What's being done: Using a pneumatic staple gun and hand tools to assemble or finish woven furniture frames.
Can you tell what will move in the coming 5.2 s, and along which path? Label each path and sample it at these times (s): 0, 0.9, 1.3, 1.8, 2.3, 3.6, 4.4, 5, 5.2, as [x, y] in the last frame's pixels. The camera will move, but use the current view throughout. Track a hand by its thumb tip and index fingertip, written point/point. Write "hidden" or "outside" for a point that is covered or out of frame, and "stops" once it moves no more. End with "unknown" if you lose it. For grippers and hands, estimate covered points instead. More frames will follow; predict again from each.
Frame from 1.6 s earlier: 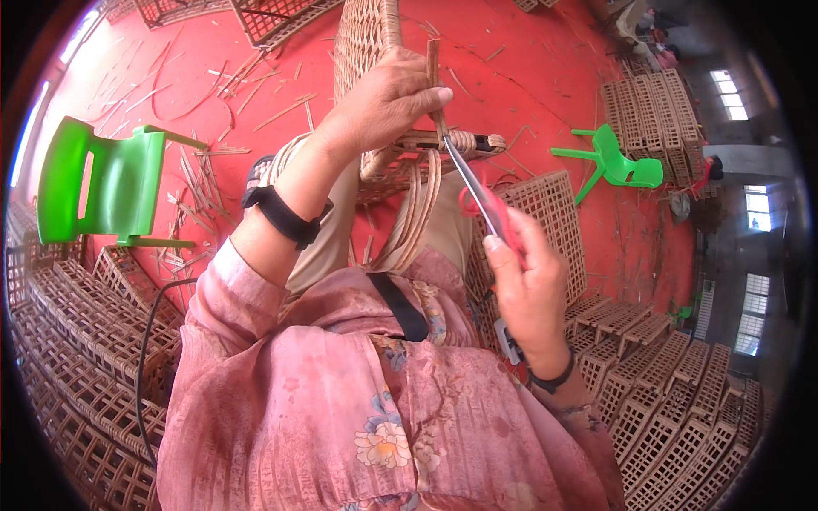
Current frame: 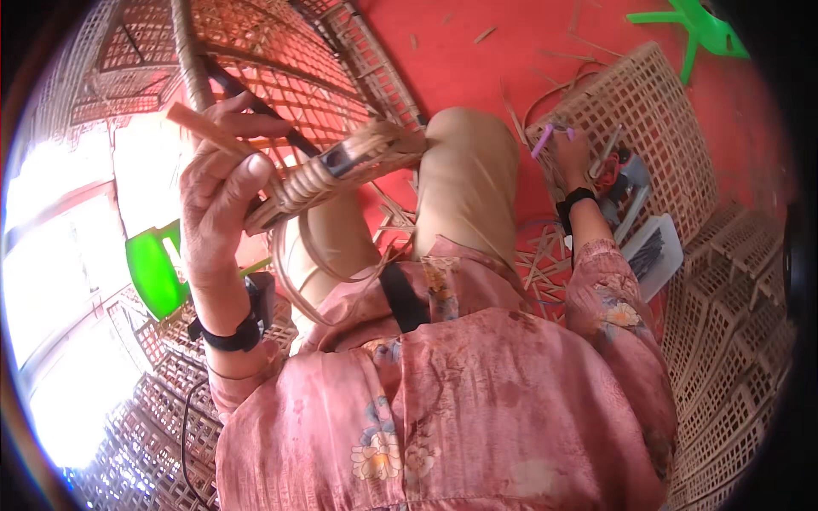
purple-handled snips: [550, 138] [576, 40] [311, 381] [371, 137] [361, 140] [609, 159] [571, 173] stops
woven rattan frame panel: [275, 115] [304, 130] [304, 130] [304, 130] [304, 130] [304, 130] [268, 97] [241, 49] [241, 53]
long rattan strip: [313, 262] [313, 262] [313, 262] [313, 262] [313, 262] [318, 274] [343, 273] [337, 69] [275, 63]
left hand: [262, 161]/[273, 156] [230, 154]/[204, 122] [234, 338]/[234, 210] [231, 118]/[211, 82] [256, 138]/[254, 112] [296, 251]/[285, 233] [291, 209]/[282, 192] [315, 136]/[319, 124] [296, 121]/[300, 122]
right hand: [559, 131]/[573, 131] [636, 105]/[593, 38] [344, 492]/[273, 232] [429, 179]/[393, 65] [422, 154]/[356, 80] [595, 128]/[595, 152] [312, 188]/[292, 164] [331, 135]/[305, 161] [318, 102]/[288, 131]

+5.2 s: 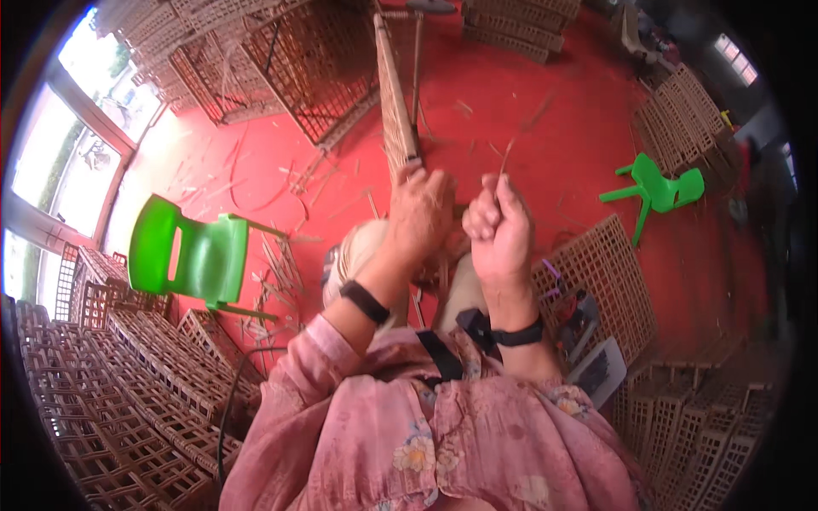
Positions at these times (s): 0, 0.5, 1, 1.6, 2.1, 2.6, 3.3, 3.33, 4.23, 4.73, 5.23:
woven rattan frame panel: [401, 128] [403, 149] [399, 151] [405, 156] [403, 157] [405, 157] [418, 185] [418, 184] [417, 176] [415, 176] [412, 169]
long rattan strip: [509, 153] [481, 143] [455, 117] [451, 133] [436, 158] [437, 270] [424, 247] [424, 245] [436, 273] [462, 249] [447, 289]
left hand: [452, 186]/[451, 188] [443, 183]/[445, 177] [445, 191]/[448, 180] [456, 224]/[455, 201] [450, 225]/[452, 205] [442, 226]/[439, 203] [419, 259]/[423, 274] [419, 258]/[423, 272] [437, 229]/[441, 233] [463, 257]/[459, 276] [442, 248]/[465, 227]
right hand: [508, 178]/[485, 182] [488, 169]/[463, 182] [474, 136]/[451, 152] [451, 119]/[437, 127] [474, 162]/[476, 141] [450, 206]/[437, 181] [447, 202]/[433, 190] [446, 201]/[432, 189] [448, 211]/[429, 206] stops

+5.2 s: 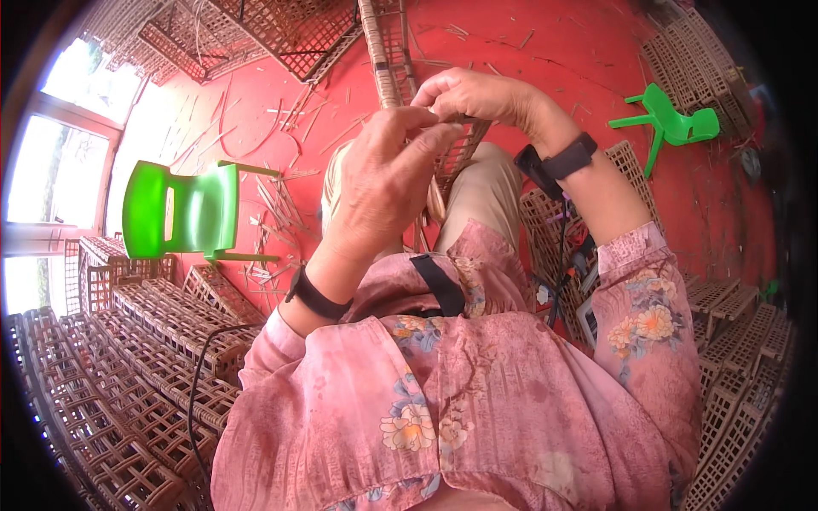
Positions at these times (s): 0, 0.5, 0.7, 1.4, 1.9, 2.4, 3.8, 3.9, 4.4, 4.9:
woven rattan frame panel: [396, 83] [400, 92] [400, 94] [390, 92] [378, 47] [392, 91] [384, 95] stops
long rattan strip: [435, 198] [431, 149] [475, 259] [408, 118] [418, 50] [420, 161] [424, 157] [426, 161] [392, 145] [385, 144]
left hand: [425, 152]/[448, 125] [432, 211]/[457, 189] [470, 233]/[496, 205] [400, 156]/[441, 140] [405, 79]/[433, 76] [415, 169]/[416, 162] [423, 156]/[426, 144] [428, 159]/[427, 147] [418, 161]/[414, 151] [408, 160]/[410, 147]

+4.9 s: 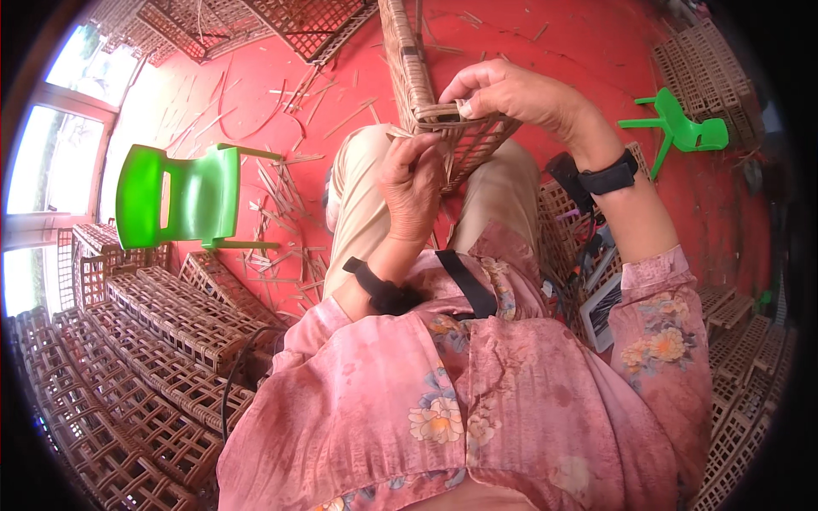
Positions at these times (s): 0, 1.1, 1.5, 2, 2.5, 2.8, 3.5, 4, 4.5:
woven rattan frame panel: [413, 84] [416, 75] [423, 64] [426, 65] [424, 78] [418, 82] [415, 76] [414, 71] [418, 69]
long rattan strip: [409, 134] [451, 179] [465, 142] [475, 42] [444, 49] [433, 63] [462, 159] [464, 141] [468, 153]
left hand: [433, 153]/[437, 140] [453, 129]/[448, 98] [446, 116]/[441, 100] unknown
right hand: [469, 112]/[445, 110] [468, 113]/[444, 108] [462, 114]/[441, 112] [467, 113]/[456, 105] [454, 141]/[453, 105] [453, 132]/[455, 101] [450, 104]/[438, 95] [444, 103]/[436, 99] [439, 99]/[437, 104]

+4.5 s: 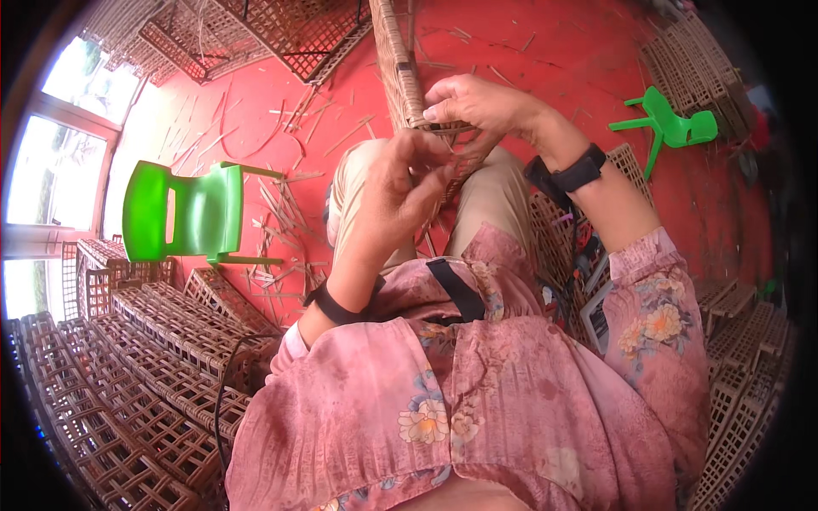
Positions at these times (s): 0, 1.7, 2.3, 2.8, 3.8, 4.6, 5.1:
long rattan strip: [450, 160] [450, 185] [453, 187] [455, 189] [423, 61] [453, 189] [456, 191]
left hand: [451, 168]/[443, 157] [422, 175]/[426, 168] [421, 162]/[421, 162] [438, 155]/[434, 154] outside [381, 11]/[373, 4] [420, 173]/[417, 158]
right hand: [424, 113]/[424, 118] [441, 118]/[443, 123] [440, 116]/[443, 123] [439, 115]/[442, 125] [443, 111]/[445, 89] [435, 142]/[433, 109] [441, 141]/[413, 94]

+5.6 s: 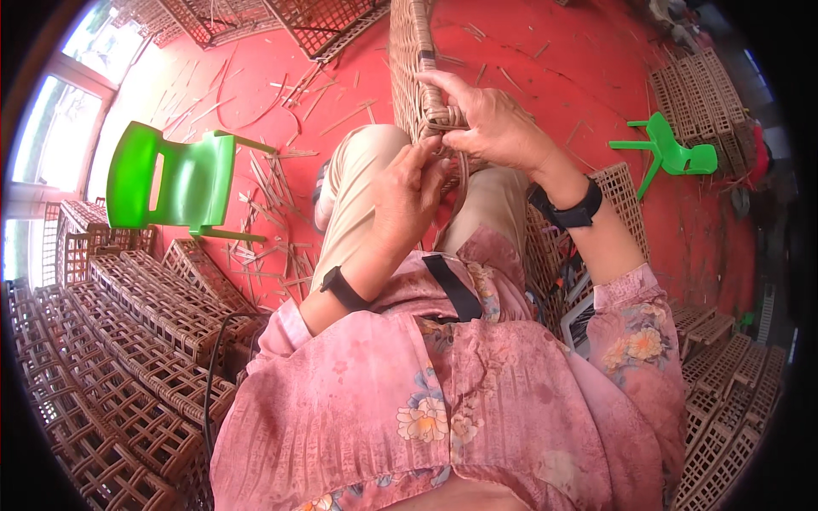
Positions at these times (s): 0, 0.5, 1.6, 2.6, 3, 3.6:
left hand: [441, 165]/[436, 142] [445, 159]/[441, 128] [447, 129]/[441, 116] [456, 159]/[444, 171] [457, 123]/[446, 167] [433, 132]/[427, 183]
right hand: [454, 130]/[427, 72] [453, 130]/[424, 77] [465, 134]/[429, 69] [452, 95]/[425, 74] [448, 89]/[426, 76] [466, 70]/[467, 75]

